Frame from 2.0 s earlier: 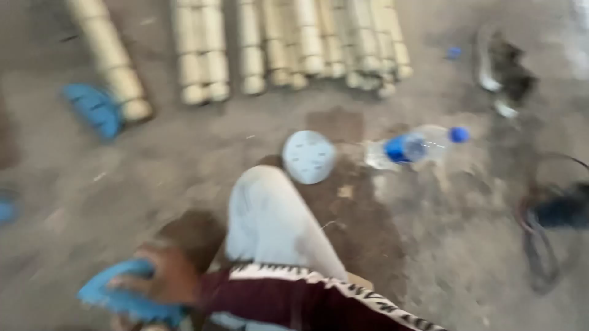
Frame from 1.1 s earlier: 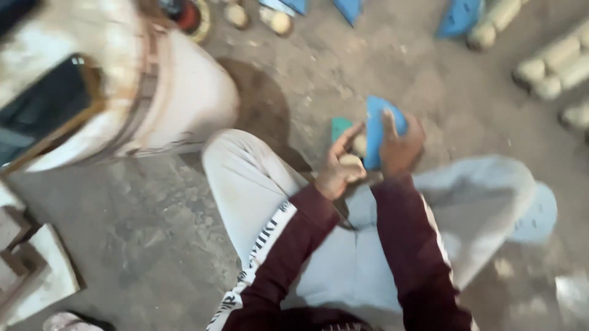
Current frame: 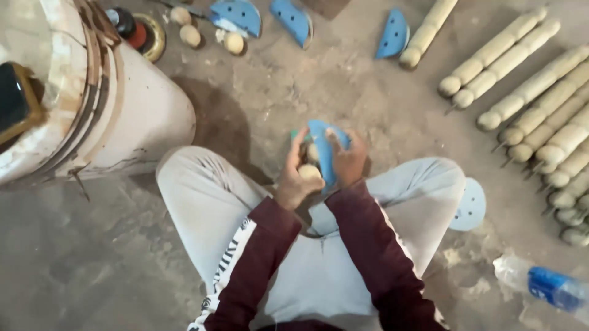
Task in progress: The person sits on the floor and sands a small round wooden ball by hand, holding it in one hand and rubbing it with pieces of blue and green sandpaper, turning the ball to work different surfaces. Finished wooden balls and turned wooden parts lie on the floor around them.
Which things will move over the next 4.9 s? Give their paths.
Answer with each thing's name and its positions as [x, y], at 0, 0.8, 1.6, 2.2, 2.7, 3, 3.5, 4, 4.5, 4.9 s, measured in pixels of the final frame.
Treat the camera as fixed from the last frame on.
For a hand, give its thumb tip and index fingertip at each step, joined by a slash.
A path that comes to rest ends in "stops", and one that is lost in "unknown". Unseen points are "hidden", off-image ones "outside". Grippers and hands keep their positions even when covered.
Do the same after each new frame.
pair of joined wooden balls: [311, 164] [317, 161] [320, 154] [324, 164] [325, 163] [330, 167] [333, 161] [339, 171] [330, 164] [327, 160]
folded blue sandpaper disc: [325, 150] [334, 140] [344, 143] [347, 145] [346, 144] [380, 133] [358, 149] [367, 146] [379, 141] [349, 151]
left hand: [328, 179]/[310, 124] [328, 181]/[305, 120] [325, 173]/[329, 129] [327, 182]/[331, 136] [329, 183]/[331, 137] [325, 183]/[335, 136] [330, 175]/[342, 132] [348, 175]/[350, 145] [348, 166]/[338, 145] [343, 162]/[327, 130]
right hand: [338, 124]/[348, 131] [340, 123]/[347, 128] [351, 126]/[353, 134] [349, 129]/[353, 135] [357, 128]/[362, 134] [388, 118]/[387, 133] [371, 130]/[367, 139] [378, 126]/[371, 133] [394, 122]/[383, 134] [353, 130]/[350, 140]

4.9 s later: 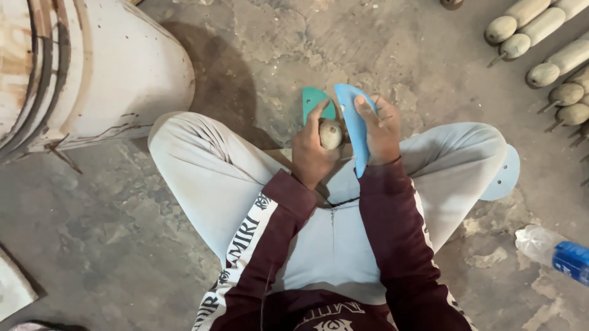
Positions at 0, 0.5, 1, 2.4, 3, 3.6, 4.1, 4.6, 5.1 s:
pair of joined wooden balls: [329, 135] [322, 131] [325, 135] [339, 141] [335, 150] [343, 142] [331, 126] [328, 136] [334, 137]
folded blue sandpaper disc: [354, 124] [354, 127] [344, 133] [354, 133] [380, 140] [358, 129] [346, 139] [377, 137] [354, 151]
left hand: [348, 137]/[329, 101] [335, 130]/[324, 113] [346, 133]/[327, 126] [345, 149]/[340, 136] [350, 146]/[341, 134] [356, 147]/[349, 136] [353, 137]/[344, 127] [349, 142]/[337, 130] [353, 137]/[340, 128]
right hand: [359, 99]/[356, 111] [360, 101]/[354, 111] [352, 107]/[351, 119] [357, 115]/[360, 127] [393, 117]/[385, 125] [365, 111]/[364, 121] [363, 115]/[363, 126] [391, 121]/[388, 126] [367, 124]/[362, 137]

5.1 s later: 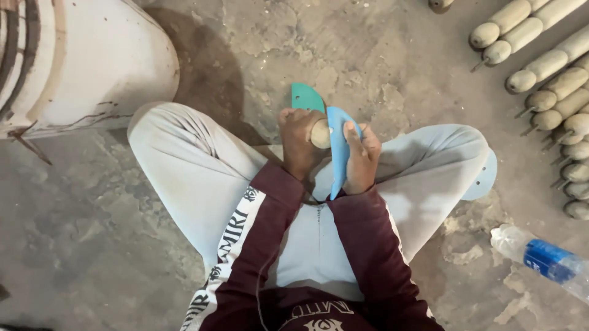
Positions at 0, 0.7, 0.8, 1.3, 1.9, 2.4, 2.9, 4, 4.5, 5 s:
pair of joined wooden balls: [320, 134] [317, 133] [328, 151] [318, 127] [303, 127] [318, 130] [321, 181] [302, 94] [311, 83] [327, 117]
folded blue sandpaper disc: [340, 149] [327, 134] [345, 130] [355, 128] [325, 132] [333, 135] [357, 154] [338, 159] [332, 155] [353, 147]
left hand: [339, 135]/[327, 125] [319, 139]/[322, 121] [330, 143]/[325, 130] [334, 130]/[329, 119] [307, 112]/[308, 111] [317, 116]/[320, 130] [338, 184]/[323, 165] [267, 72]/[312, 73] [325, 96]/[319, 71] [320, 97]/[333, 95]
right hand: [353, 122]/[347, 135] [349, 111]/[353, 114] [356, 105]/[356, 111] [375, 109]/[367, 109] [338, 107]/[332, 120] [340, 115]/[341, 130] [369, 143]/[348, 144] [350, 136]/[340, 147] [341, 132]/[330, 136] [374, 128]/[359, 127]

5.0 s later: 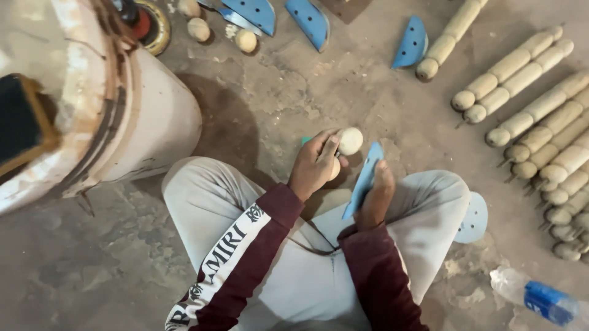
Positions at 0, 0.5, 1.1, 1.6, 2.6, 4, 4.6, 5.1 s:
pair of joined wooden balls: [342, 153] [353, 156] [347, 158] [353, 162] [345, 156] [338, 174] [345, 165] [334, 171]
folded blue sandpaper disc: [364, 179] [372, 153] [363, 160] [377, 161] [362, 159] [357, 161] [368, 158] [351, 160]
left hand: [338, 136]/[347, 135] [346, 156]/[353, 147] [345, 150]/[346, 148] [337, 149]/[343, 151] [337, 148]/[341, 152] [345, 159]/[352, 157] [341, 156]/[351, 154] [337, 156]/[348, 149]
right hand: [383, 163]/[369, 162] [386, 138]/[383, 146] [377, 144]/[387, 148] [380, 147]/[384, 154] [381, 143]/[385, 153] [374, 146]/[389, 149] [371, 145]/[380, 150] [367, 146]/[375, 149]

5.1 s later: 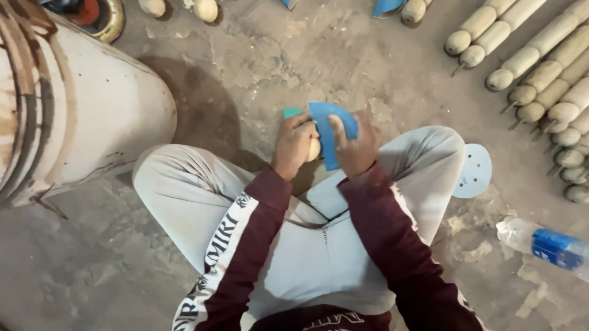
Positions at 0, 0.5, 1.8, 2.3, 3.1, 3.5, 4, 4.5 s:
pair of joined wooden balls: [314, 145] [320, 133] [318, 137] [321, 144] [301, 147] [305, 131] [299, 132] [280, 123]
folded blue sandpaper disc: [330, 131] [354, 117] [369, 116] [354, 120] [342, 128] [367, 116] [350, 118] [327, 120]
left hand: [314, 129]/[326, 120] [311, 129]/[323, 124] [313, 133]/[325, 105] [326, 128]/[332, 117] [299, 119]/[306, 117] [327, 138]/[316, 130] [329, 133]/[309, 131] [295, 114]/[296, 114]
right hand: [345, 114]/[354, 114] [347, 111]/[354, 117] [388, 102]/[374, 110] [362, 103]/[363, 109] [335, 110]/[343, 113] [368, 96]/[356, 107] [350, 98]/[339, 110] [337, 101]/[332, 113]

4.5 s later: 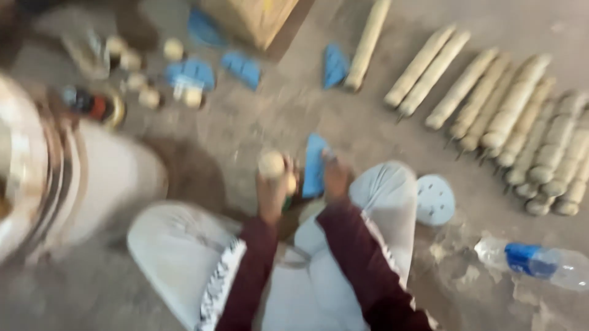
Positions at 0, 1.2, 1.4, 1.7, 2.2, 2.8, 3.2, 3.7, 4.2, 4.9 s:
pair of joined wooden balls: [275, 170] [290, 162] [284, 156] [299, 168] [294, 180] [295, 174] [289, 188] [301, 191] [305, 196] [303, 187]
folded blue sandpaper disc: [315, 165] [312, 139] stops
folded green sandpaper disc: hidden [289, 201] [304, 166] [306, 160] [309, 152] [320, 145] [308, 149] [318, 150] [321, 146] [326, 144]
left hand: [288, 162]/[289, 162] [288, 150]/[297, 143] [275, 142]/[286, 140] [292, 150]/[302, 162] [289, 158]/[298, 156] [282, 164]/[290, 153] [288, 175]/[287, 166] [302, 174]/[305, 153] [306, 178]/[311, 158] [304, 176]/[310, 162]
right hand: [327, 150]/[324, 161] [311, 169]/[307, 167] [325, 165]/[329, 151] [332, 148]/[328, 148] [314, 136]/[318, 146] [318, 133]/[325, 145] [309, 140]/[315, 148] [313, 141]/[320, 148] [314, 138]/[321, 147] [321, 137]/[328, 147]

